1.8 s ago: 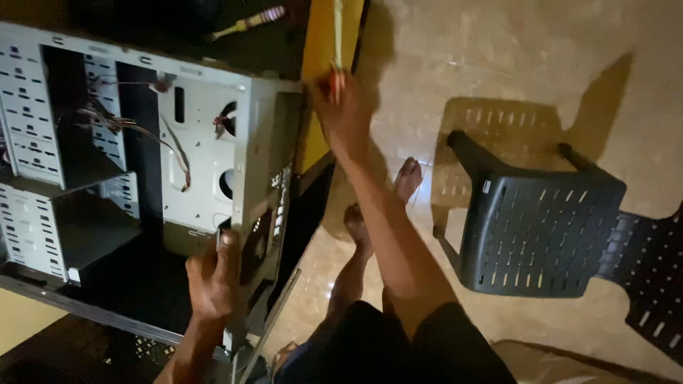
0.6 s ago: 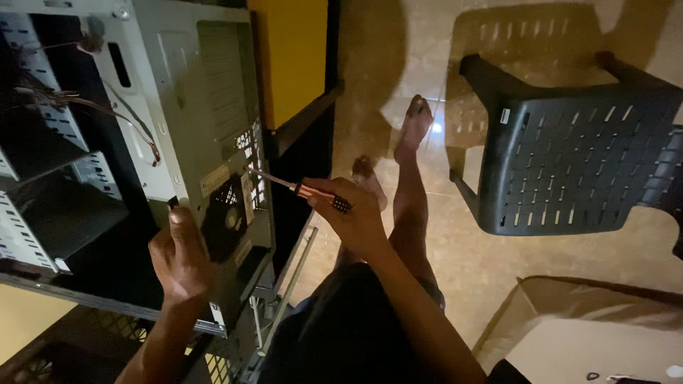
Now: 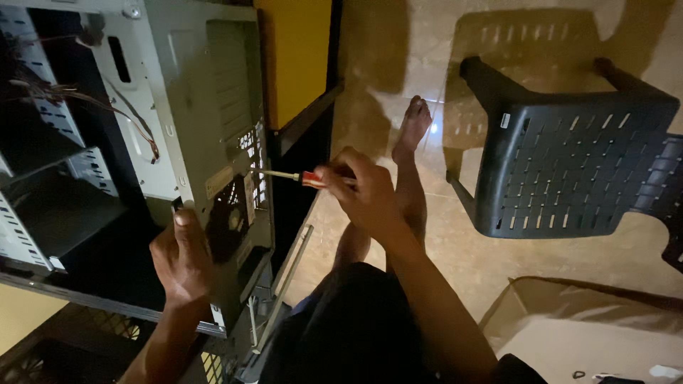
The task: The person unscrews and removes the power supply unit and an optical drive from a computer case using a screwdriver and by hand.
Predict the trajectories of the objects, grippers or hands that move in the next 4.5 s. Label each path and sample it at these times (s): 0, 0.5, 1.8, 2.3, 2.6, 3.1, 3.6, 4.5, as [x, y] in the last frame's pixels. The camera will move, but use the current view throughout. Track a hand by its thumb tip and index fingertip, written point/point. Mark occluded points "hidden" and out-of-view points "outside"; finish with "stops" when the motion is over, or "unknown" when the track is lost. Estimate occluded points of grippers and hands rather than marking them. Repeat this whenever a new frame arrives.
red-handled screwdriver: [304, 178] [307, 175] [509, 260] hidden outside hidden outside outside
black cooling fan: [177, 206] [175, 204] [61, 286] outside outside outside outside outside
left hand: [185, 215]/[206, 242] [177, 211]/[203, 246] outside/[37, 310] outside outside [58, 374]/[60, 352] outside/[220, 366] [152, 357]/[185, 328]
right hand: [318, 173]/[327, 172] [315, 179]/[332, 166] [476, 271]/[475, 252] outside outside unknown

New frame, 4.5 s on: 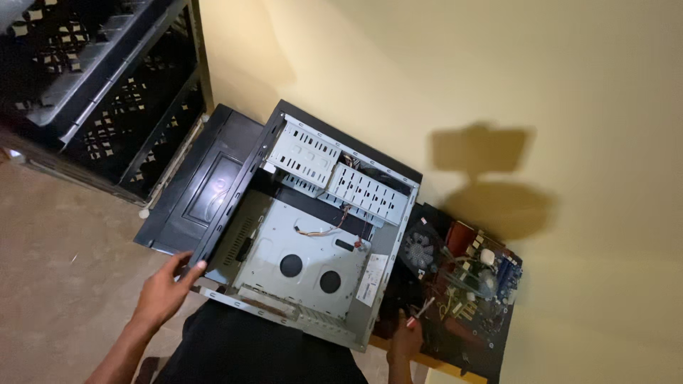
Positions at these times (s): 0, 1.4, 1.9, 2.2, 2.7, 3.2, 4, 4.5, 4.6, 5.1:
red-handled screwdriver: [418, 314] [389, 287] [380, 277] [371, 276] [333, 284] [333, 281] [333, 280] [340, 280] [339, 279] [333, 274]
open computer case: [312, 227] [314, 236] [299, 230] [290, 233] [253, 227] [250, 222] [258, 219] [261, 211] [257, 208] [250, 195]
left hand: [201, 262]/[193, 254] [206, 275]/[198, 248] [171, 267]/[173, 255] [156, 275]/[163, 268] [74, 263]/[71, 262] [77, 262]/[81, 256] [92, 257]/[68, 220] [187, 186]/[189, 184] [197, 177]/[196, 169] [191, 207]/[185, 187]
right hand: [401, 310]/[402, 320] [374, 300]/[388, 300] [363, 297]/[382, 293] [353, 296]/[374, 287] [311, 302]/[336, 289] [313, 302]/[335, 293] [315, 300]/[335, 295] [316, 300]/[337, 297] [318, 299]/[336, 297] [312, 291]/[328, 293]

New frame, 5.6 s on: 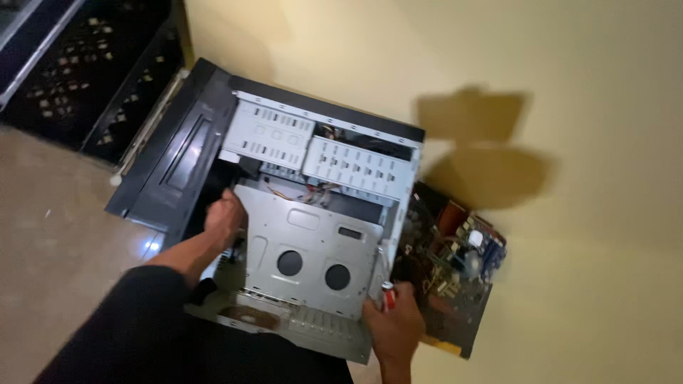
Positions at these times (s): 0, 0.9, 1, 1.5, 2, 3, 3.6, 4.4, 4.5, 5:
red-handled screwdriver: [387, 285] [397, 288] [391, 293] [391, 339] [465, 341] [446, 311] [387, 292] [392, 294] [391, 290] [308, 273]
left hand: [231, 203]/[231, 203] [301, 308]/[298, 307] [323, 317]/[318, 313] [379, 351]/[369, 335] [384, 303]/[371, 280] [400, 287]/[398, 258] [264, 253]/[266, 262] [252, 259]/[253, 269] [252, 262]/[253, 273] [245, 262]/[248, 273]
right hand: [368, 303]/[388, 299] [386, 309]/[399, 305] [381, 308]/[395, 302] [382, 351]/[389, 354] [451, 345]/[461, 344] [441, 320]/[440, 330] [380, 298]/[388, 291] [383, 297]/[389, 296] [382, 297]/[389, 294] [311, 284]/[308, 265]

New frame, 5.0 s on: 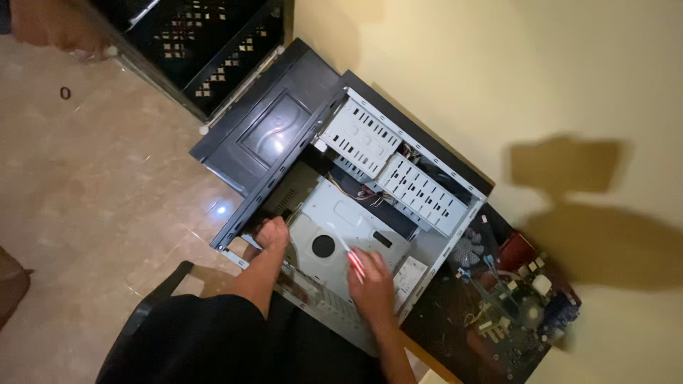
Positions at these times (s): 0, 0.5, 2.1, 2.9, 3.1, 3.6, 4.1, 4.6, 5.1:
red-handled screwdriver: [351, 256] hidden [320, 223] [455, 380] outside outside [446, 332] [423, 314] [408, 305]
left hand: [274, 216]/[271, 226] [282, 247]/[275, 244] [270, 224]/[267, 228] [444, 314]/[440, 308] [433, 302]/[428, 307] [432, 297]/[431, 297] [288, 207]/[277, 216] [307, 200]/[303, 214] [330, 180]/[323, 178]
right hand: [351, 267]/[352, 249] [285, 210]/[286, 208] [326, 234]/[326, 219] outside/[458, 380] outside outside [444, 349]/[446, 340] [423, 327]/[427, 324] [407, 318]/[413, 314]

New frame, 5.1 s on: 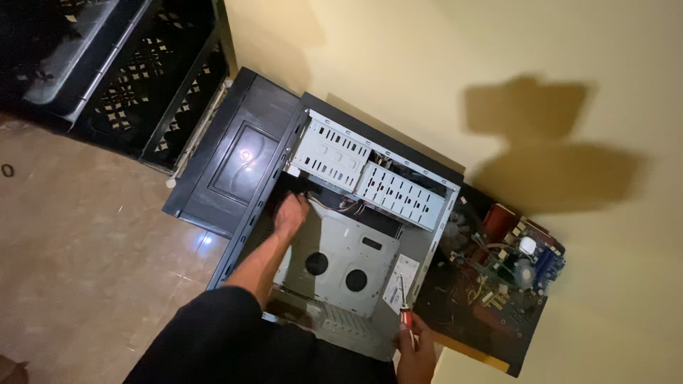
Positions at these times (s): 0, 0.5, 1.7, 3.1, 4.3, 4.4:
red-handled screwdriver: [404, 308] [402, 318] [412, 327] [422, 307] [428, 321] [428, 322]
left hand: [303, 198]/[297, 198] [299, 204]/[299, 195] [288, 201]/[294, 202] [301, 276]/[310, 247] [259, 195]/[261, 174] [260, 195]/[261, 175]
right hand: [406, 322]/[411, 316] [401, 332]/[406, 325] [411, 340]/[415, 335] [422, 323]/[424, 309] [413, 320]/[415, 320] [413, 322]/[414, 320]

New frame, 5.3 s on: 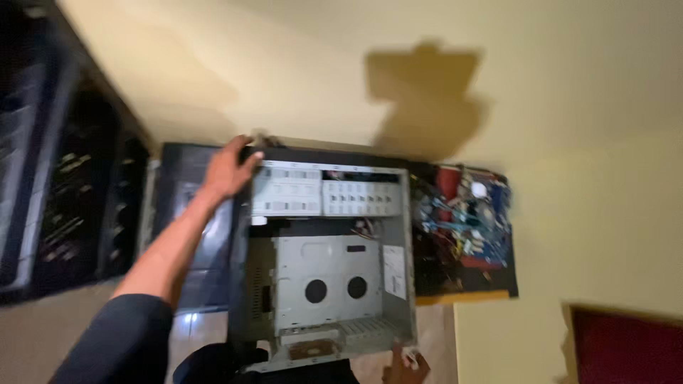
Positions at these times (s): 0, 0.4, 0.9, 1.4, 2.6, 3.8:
red-handled screwdriver: [414, 318] [405, 333] [416, 299] [411, 310] [265, 277] [260, 287]
open computer case: [323, 256] [321, 251] [315, 261] [309, 258] stops
left hand: [257, 156]/[247, 138] [258, 176]/[246, 145] [204, 228]/[191, 203] [199, 223]/[194, 206] [208, 191]/[210, 196] [203, 183]/[194, 182]
right hand: [397, 339]/[414, 352] [396, 330]/[412, 337] [406, 308]/[423, 305] [400, 310]/[417, 308] [240, 285]/[246, 278] [237, 292]/[241, 280]

